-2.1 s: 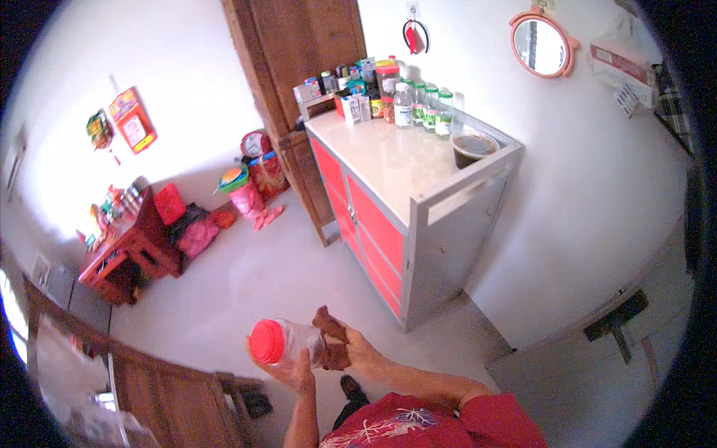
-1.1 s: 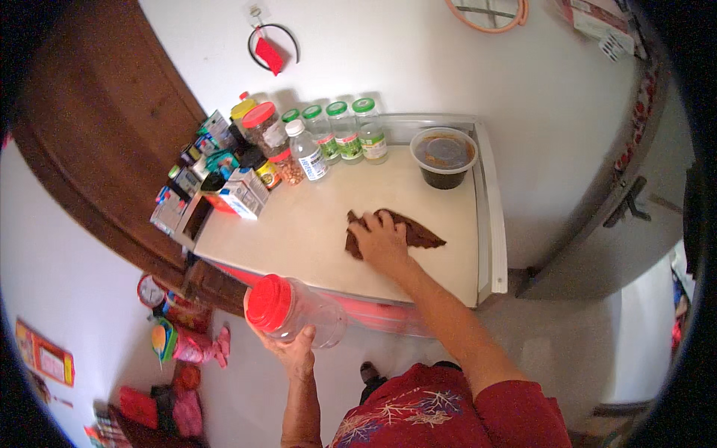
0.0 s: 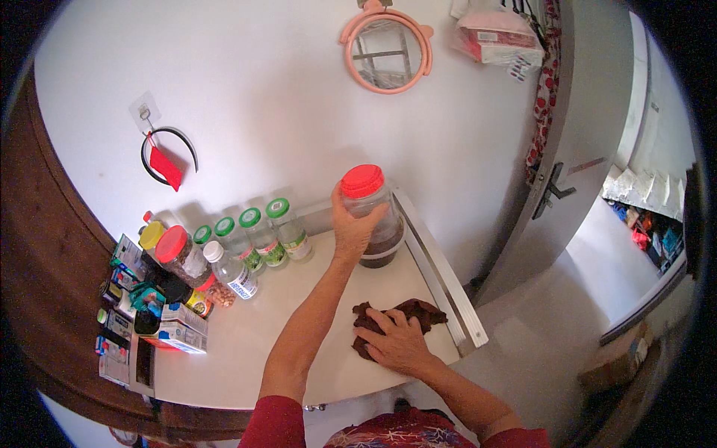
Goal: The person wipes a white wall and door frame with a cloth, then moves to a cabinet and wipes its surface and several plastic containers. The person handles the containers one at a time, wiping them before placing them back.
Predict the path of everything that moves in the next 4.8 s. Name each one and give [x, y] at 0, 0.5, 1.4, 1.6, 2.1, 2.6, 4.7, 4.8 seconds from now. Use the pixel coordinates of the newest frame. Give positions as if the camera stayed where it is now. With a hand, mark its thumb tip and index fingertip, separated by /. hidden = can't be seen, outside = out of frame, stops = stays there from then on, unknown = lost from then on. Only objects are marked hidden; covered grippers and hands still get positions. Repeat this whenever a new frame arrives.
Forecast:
brown cloth: [398, 321] [393, 307] [395, 306] [383, 312] [336, 257] [344, 306] [268, 375] [265, 384]
glass bottle with green lid: [289, 230] [289, 230] [290, 265] [273, 305] [269, 321] [277, 317] [259, 319] [262, 320]
left hand: [388, 205]/[352, 180] [385, 213]/[328, 181] [305, 259]/[271, 237] [290, 300]/[256, 276] [284, 321]/[252, 294] [296, 334]/[260, 301] [238, 346]/[265, 318] [237, 348]/[265, 320]
right hand: [371, 347]/[362, 332] [369, 329]/[359, 313] [364, 334]/[362, 310] [356, 347]/[345, 323] [307, 270]/[311, 245] [321, 327]/[315, 313] [261, 385]/[274, 353] [259, 393]/[271, 364]

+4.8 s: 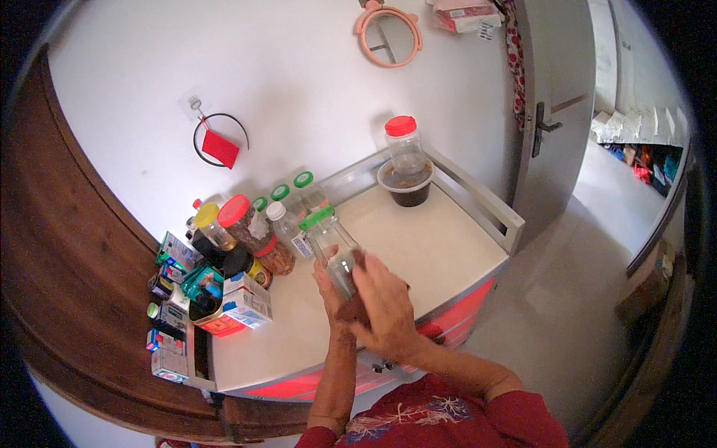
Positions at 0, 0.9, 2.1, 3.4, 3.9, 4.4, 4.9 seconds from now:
brown cloth: [356, 293] [354, 293] [333, 240] [352, 250] [370, 282] [390, 307] [446, 268]
glass bottle with green lid: [336, 251] [302, 264] [335, 290] [332, 286] [345, 281] [350, 231] [433, 184]
left hand: [321, 273]/[338, 250] [317, 285]/[309, 259] [347, 306]/[323, 278] [361, 286]/[324, 266] [371, 304]/[334, 269] [382, 241]/[343, 225] [452, 202]/[420, 185]
right hand: [349, 311]/[362, 263] [351, 305]/[357, 271] [334, 239]/[321, 233] [338, 274]/[331, 256] [361, 260]/[351, 261] [390, 312]/[387, 297] [449, 290]/[452, 276]

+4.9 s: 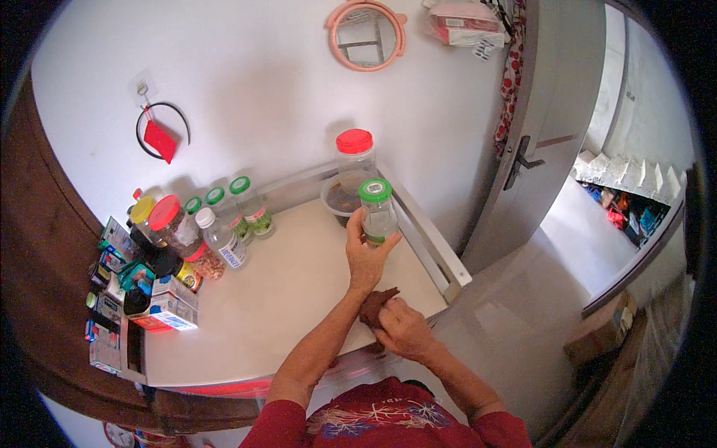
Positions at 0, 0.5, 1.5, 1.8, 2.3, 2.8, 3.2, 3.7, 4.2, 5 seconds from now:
brown cloth: [378, 307] [378, 314] [381, 314] [381, 314] [384, 306] [290, 261] [304, 261] [296, 276] [281, 297] [320, 327]
glass bottle with green lid: [252, 207] [252, 207] [248, 205] [266, 205] [291, 263] [300, 288] [306, 286] [310, 310] [272, 277] [294, 288]
left hand: [398, 237]/[366, 210] [403, 236]/[369, 215] [260, 193]/[225, 187] [276, 196]/[248, 185] [310, 256]/[274, 235] [334, 291]/[273, 246] [337, 291]/[285, 257] [337, 319]/[303, 282] [246, 278]/[277, 260] [262, 265]/[301, 261]
right hand: [378, 330]/[383, 318] [378, 336]/[383, 319] [380, 335]/[385, 319] [378, 337]/[385, 318] [380, 314]/[384, 288] [292, 275]/[296, 263] [301, 266]/[298, 254] [295, 267]/[283, 265] [277, 328]/[281, 314] [315, 352]/[314, 331]

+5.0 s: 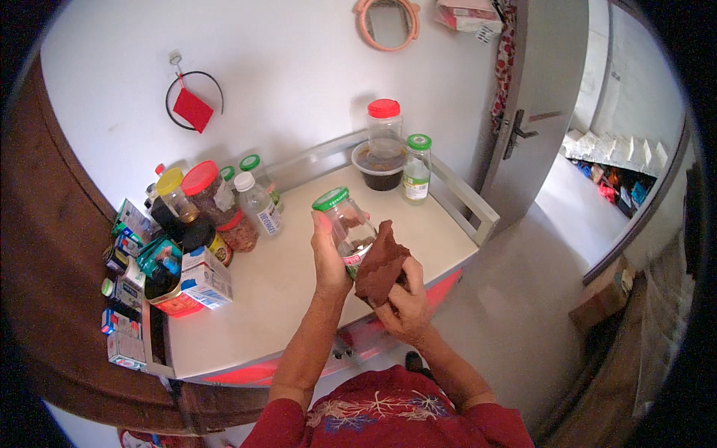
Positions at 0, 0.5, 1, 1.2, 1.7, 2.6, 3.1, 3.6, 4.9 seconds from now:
brown cloth: [381, 265] [384, 236] [292, 227] [242, 284] [203, 331] [269, 376] [235, 409] [238, 434] [183, 369]
glass bottle with green lid: [350, 233] [374, 295] [306, 281] [230, 280] [245, 355] [205, 396] [242, 412] [262, 420] [216, 393]
left hand: [319, 212]/[352, 209] [355, 237]/[382, 236] [290, 274]/[282, 251] [216, 297]/[233, 269] [216, 380]/[218, 345] [233, 375]/[195, 405] [276, 401]/[230, 395] [277, 409]/[237, 400] [215, 403]/[193, 374]
right hand: [377, 292]/[376, 270] [376, 265]/[375, 222] [282, 246]/[282, 215] [251, 309]/[240, 272] [196, 339]/[181, 328] [257, 364]/[244, 368] [232, 402]/[213, 389] [240, 425]/[222, 418] [183, 372]/[169, 353]

